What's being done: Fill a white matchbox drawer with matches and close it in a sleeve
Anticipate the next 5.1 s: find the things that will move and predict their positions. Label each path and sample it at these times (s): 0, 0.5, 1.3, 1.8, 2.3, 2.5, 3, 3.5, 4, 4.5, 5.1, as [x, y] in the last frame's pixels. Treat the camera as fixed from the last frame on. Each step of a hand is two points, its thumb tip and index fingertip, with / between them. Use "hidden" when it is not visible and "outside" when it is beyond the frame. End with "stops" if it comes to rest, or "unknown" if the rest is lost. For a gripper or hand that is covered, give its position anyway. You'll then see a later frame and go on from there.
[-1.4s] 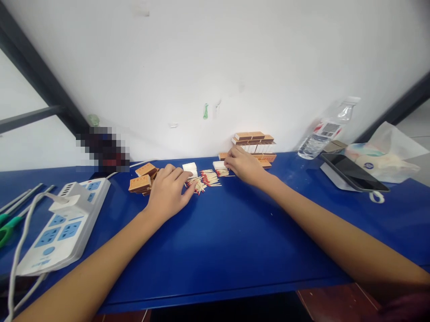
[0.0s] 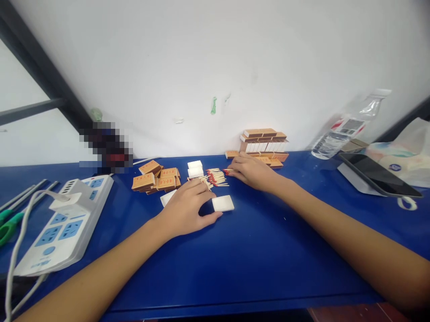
bunch of red-tipped matches: [229, 172] [232, 178] [234, 183] [235, 187] [236, 186] [241, 178] [222, 202] [222, 203] stops
right hand: [228, 172]/[228, 173] [232, 178]/[236, 180] [235, 183]/[238, 185] [237, 185]/[241, 189] [238, 184]/[244, 190] [242, 178]/[251, 183] [228, 199]/[230, 204] [231, 200]/[232, 201] [228, 201]/[230, 205] [226, 204]/[229, 208] [226, 206]/[230, 208]

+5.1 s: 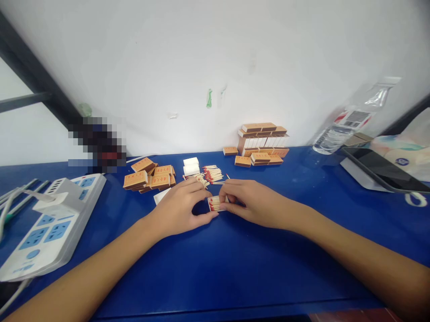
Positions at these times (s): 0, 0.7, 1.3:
right hand: [222, 205]/[227, 207] [234, 195]/[240, 189] [234, 190]/[242, 192]

